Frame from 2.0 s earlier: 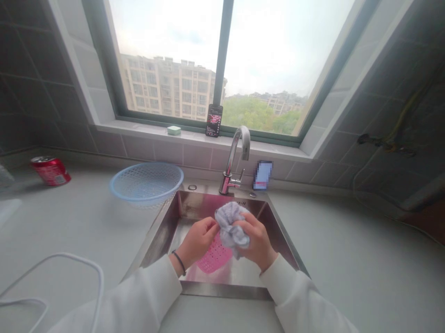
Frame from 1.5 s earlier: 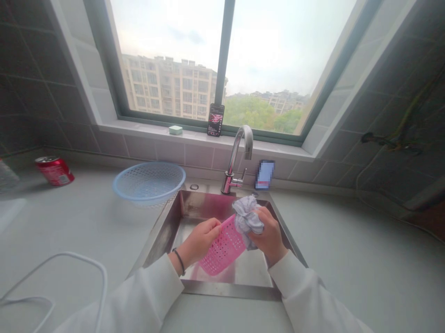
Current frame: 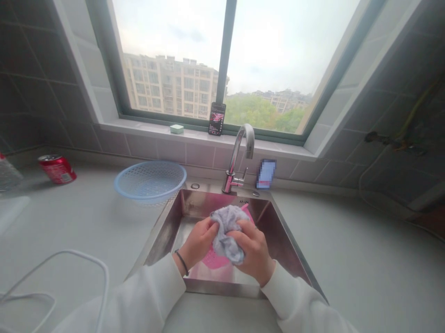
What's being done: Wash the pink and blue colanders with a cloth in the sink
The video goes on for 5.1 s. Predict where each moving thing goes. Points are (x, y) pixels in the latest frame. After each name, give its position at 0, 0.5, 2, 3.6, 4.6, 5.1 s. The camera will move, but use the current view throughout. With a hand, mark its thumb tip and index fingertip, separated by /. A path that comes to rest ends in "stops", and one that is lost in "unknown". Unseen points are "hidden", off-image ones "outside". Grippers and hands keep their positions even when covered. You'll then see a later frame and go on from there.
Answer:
pink plastic colander: (216, 256) (223, 244) (218, 252) (217, 253) (220, 247) (216, 249)
white and grey striped cloth: (229, 232) (243, 217) (240, 222) (234, 229) (239, 222) (234, 222)
left hand: (223, 220)/(222, 229) (222, 219)/(215, 233) (227, 224)/(222, 234) (220, 223)/(219, 233) (218, 216)/(218, 234) (205, 209)/(219, 230)
right hand: (228, 242)/(226, 239) (241, 224)/(242, 221) (242, 229)/(240, 225) (237, 233)/(235, 229) (239, 230)/(236, 225) (231, 231)/(228, 229)

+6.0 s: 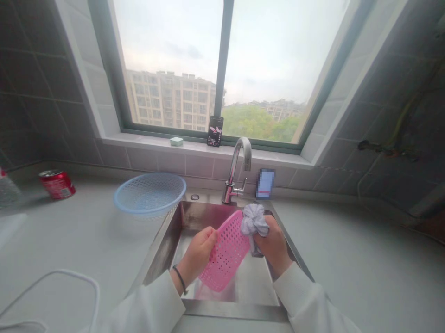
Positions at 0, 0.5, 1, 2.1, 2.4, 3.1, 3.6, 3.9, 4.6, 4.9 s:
pink plastic colander: (227, 250) (227, 252) (223, 258) (222, 255) (220, 249) (219, 255) (217, 264) (219, 254) (216, 264) (206, 273)
white and grey striped cloth: (254, 223) (254, 228) (249, 233) (245, 234) (245, 232) (241, 235) (235, 240) (241, 230) (234, 236) (224, 250)
right hand: (254, 226)/(255, 224) (253, 231)/(254, 229) (249, 236)/(249, 234) (247, 240)/(244, 234) (245, 238)/(242, 233) (240, 244)/(238, 239) (235, 249)/(232, 243) (239, 241)/(236, 234) (238, 243)/(236, 238) (229, 255)/(226, 248)

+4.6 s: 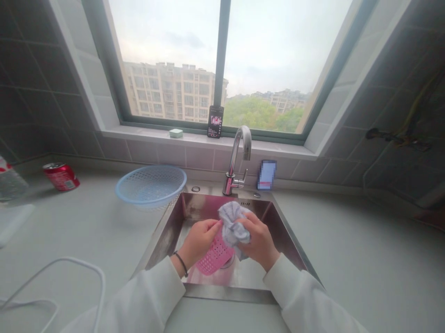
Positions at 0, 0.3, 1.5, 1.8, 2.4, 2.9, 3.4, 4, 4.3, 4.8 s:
pink plastic colander: (216, 252) (206, 260) (224, 234) (224, 223) (212, 218) (228, 235) (228, 233) (222, 232) (220, 225) (214, 223)
white and grey striped cloth: (234, 226) (224, 238) (257, 210) (251, 215) (239, 227) (255, 214) (257, 214) (251, 227) (267, 247) (252, 274)
left hand: (222, 224)/(223, 235) (216, 225)/(218, 232) (214, 216)/(208, 230) (199, 207)/(201, 219) (204, 212)/(208, 215) (222, 227)/(222, 225) (217, 225)/(215, 227) (224, 228)/(221, 227) (228, 249)/(222, 256) (215, 260)/(215, 263)
right hand: (237, 232)/(235, 227) (229, 243)/(226, 237) (253, 213)/(253, 209) unknown

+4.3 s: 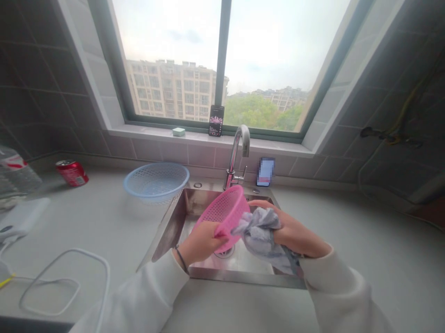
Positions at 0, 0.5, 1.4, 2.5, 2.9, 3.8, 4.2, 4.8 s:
pink plastic colander: (221, 216) (215, 215) (213, 213) (163, 184) stops
blue plastic colander: (156, 182) (156, 182) (156, 180) (183, 159) (215, 178) (222, 228) (217, 236) (218, 222)
white and grey striped cloth: (263, 233) (250, 258) (242, 251) (211, 228) (249, 231) (250, 212) (237, 219) (243, 214)
left hand: (228, 237)/(223, 244) (217, 247)/(216, 250) (167, 197)/(171, 195) (178, 198)/(183, 198) (210, 220)/(209, 217) (222, 226)/(222, 210) (225, 222)/(227, 211) (220, 213)/(217, 213)
right hand: (258, 235)/(246, 208) (254, 251)/(245, 245) (246, 242)/(240, 234) (212, 223)/(203, 198) (245, 221)/(245, 210) (247, 215)/(255, 206) (238, 231)/(240, 216) (244, 221)/(247, 207)

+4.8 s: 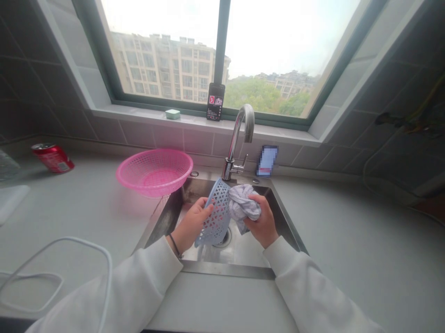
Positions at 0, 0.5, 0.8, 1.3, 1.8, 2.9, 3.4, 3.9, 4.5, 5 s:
blue plastic colander: (216, 215) (213, 224) (214, 220) (213, 231) (216, 232) (212, 212) (203, 220) (208, 239) (197, 224) (207, 243)
white and grey striped cloth: (243, 205) (240, 209) (242, 208) (229, 206) (233, 208) (248, 210) (249, 211) (238, 214) (256, 198) (235, 217)
left hand: (218, 205)/(214, 204) (219, 206)/(218, 206) (213, 219)/(212, 212) (219, 206)/(219, 212) (223, 212)/(220, 216) (217, 222)/(222, 218) (215, 230)/(220, 227) (218, 219)/(223, 212) (215, 232)/(224, 233) (231, 213)/(228, 209)
right hand: (244, 213)/(247, 199) (240, 215)/(243, 201) (243, 212)/(246, 199) (234, 220)/(230, 208) (239, 219)/(234, 208) (248, 203)/(249, 196) (250, 204)/(254, 195) (246, 208)/(244, 198) (256, 181)/(260, 185) (241, 179)/(256, 184)

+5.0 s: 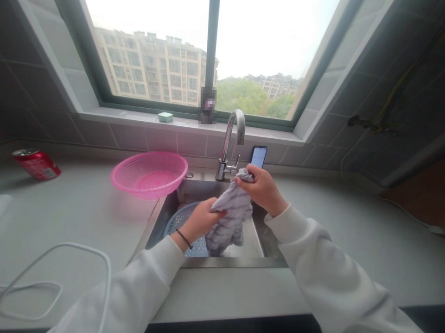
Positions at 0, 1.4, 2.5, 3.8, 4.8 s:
white and grey striped cloth: (231, 213) (245, 209) (231, 202) (222, 219) (236, 215)
left hand: (227, 210)/(223, 206) (207, 192)/(214, 183) (191, 188)/(187, 189) (217, 200)/(217, 203) (220, 202)/(218, 194)

